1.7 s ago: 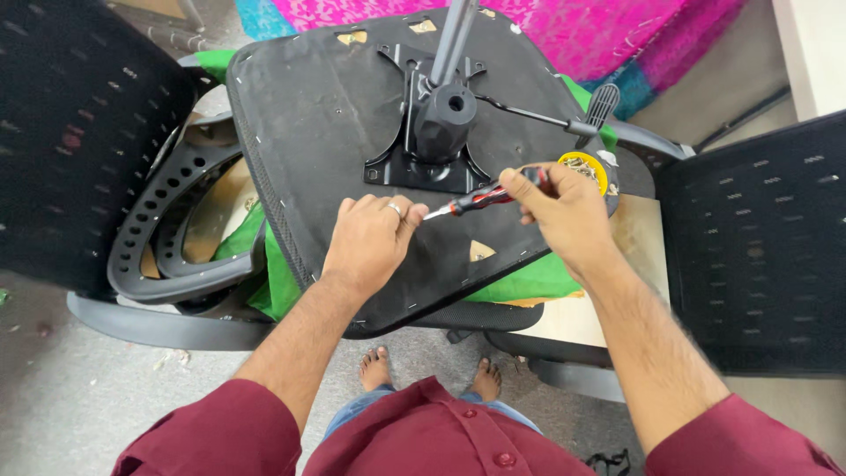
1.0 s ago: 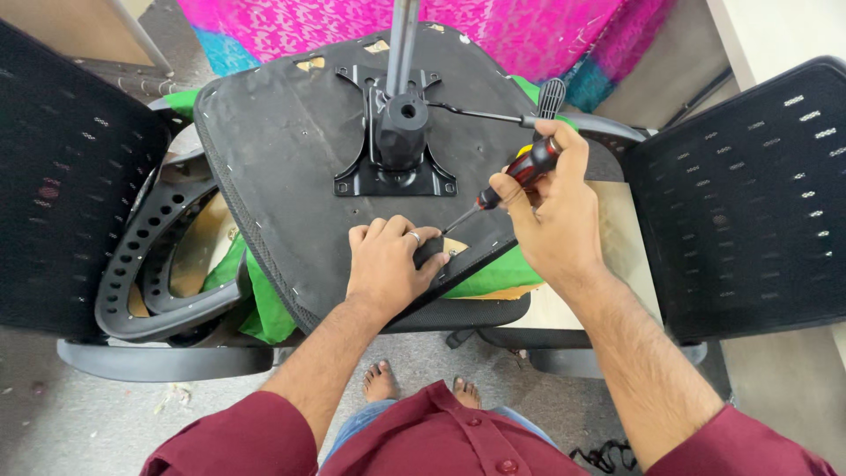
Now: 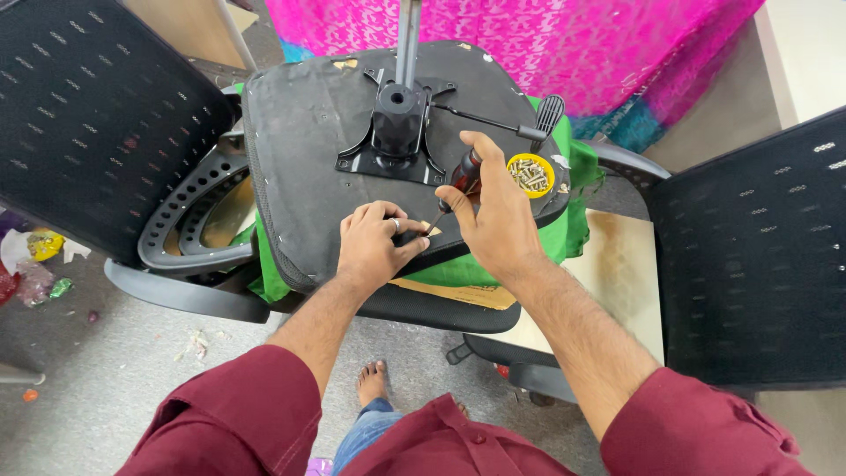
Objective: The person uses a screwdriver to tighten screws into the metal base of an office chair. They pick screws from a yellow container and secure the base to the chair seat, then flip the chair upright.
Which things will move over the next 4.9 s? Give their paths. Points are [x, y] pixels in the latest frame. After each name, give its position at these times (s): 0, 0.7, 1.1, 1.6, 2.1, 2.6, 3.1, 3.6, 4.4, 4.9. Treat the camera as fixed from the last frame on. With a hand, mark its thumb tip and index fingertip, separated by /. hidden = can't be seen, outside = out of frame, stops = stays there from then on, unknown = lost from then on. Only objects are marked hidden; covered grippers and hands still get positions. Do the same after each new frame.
red and black screwdriver: [457, 185] [449, 187] [438, 191] [417, 192] [430, 194] [434, 189] [430, 196] [431, 198] [437, 196] [426, 197]
right hand: [441, 193]/[470, 134] [427, 199]/[457, 140] [418, 188]/[447, 141] [412, 188]/[431, 153] [428, 189]/[447, 163] [434, 180]/[450, 154] [433, 183]/[440, 155] [440, 180]/[454, 155] [449, 175]/[460, 151] [437, 180]/[441, 154]

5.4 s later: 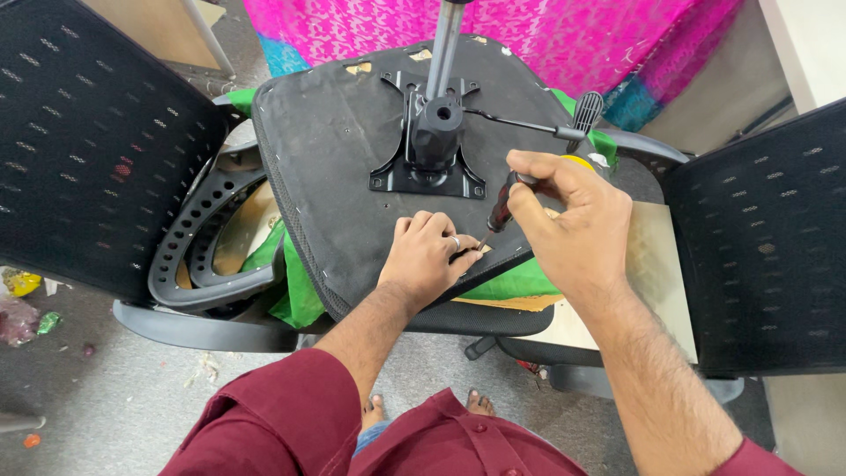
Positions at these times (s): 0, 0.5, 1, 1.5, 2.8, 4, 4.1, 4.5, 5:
left hand: [477, 256]/[475, 248] [477, 257]/[476, 244] [482, 248]/[473, 244] [490, 247]/[481, 239] stops
right hand: [512, 185]/[517, 157] [520, 189]/[523, 154] [511, 189]/[519, 159] [508, 191]/[524, 166] [514, 187]/[538, 174] [528, 201]/[537, 164] [528, 201]/[537, 166] [528, 201]/[539, 169] [521, 200]/[530, 165]

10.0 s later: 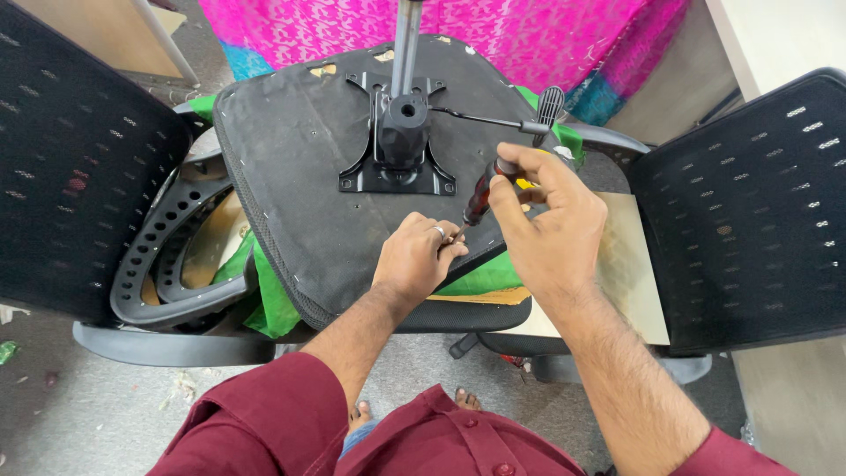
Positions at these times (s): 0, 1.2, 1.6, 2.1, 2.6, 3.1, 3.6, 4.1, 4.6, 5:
right hand: [494, 177]/[505, 145] [478, 183]/[492, 158] [484, 179]/[493, 160] [495, 175]/[498, 149] [492, 174]/[498, 146] [483, 174]/[491, 156] [488, 173]/[500, 158] [488, 177]/[502, 152] stops

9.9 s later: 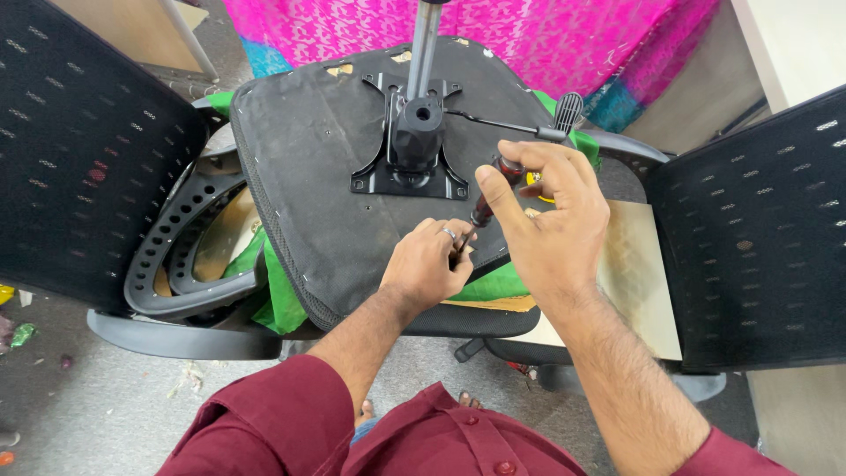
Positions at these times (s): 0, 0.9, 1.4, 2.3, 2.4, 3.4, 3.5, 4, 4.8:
left hand: [465, 254]/[466, 236] [468, 253]/[465, 237] [468, 254]/[468, 234] [469, 252]/[466, 235] [470, 251]/[464, 235] [471, 245]/[469, 238] [472, 244]/[467, 238] [473, 245]/[465, 233] [488, 220]/[478, 182]
right hand: [493, 176]/[507, 151] [504, 169]/[515, 144] [504, 168]/[515, 144] [501, 172]/[513, 149] [492, 175]/[513, 155] [512, 170]/[522, 144] [508, 172]/[519, 148] [498, 172]/[515, 146] [496, 169]/[507, 147]

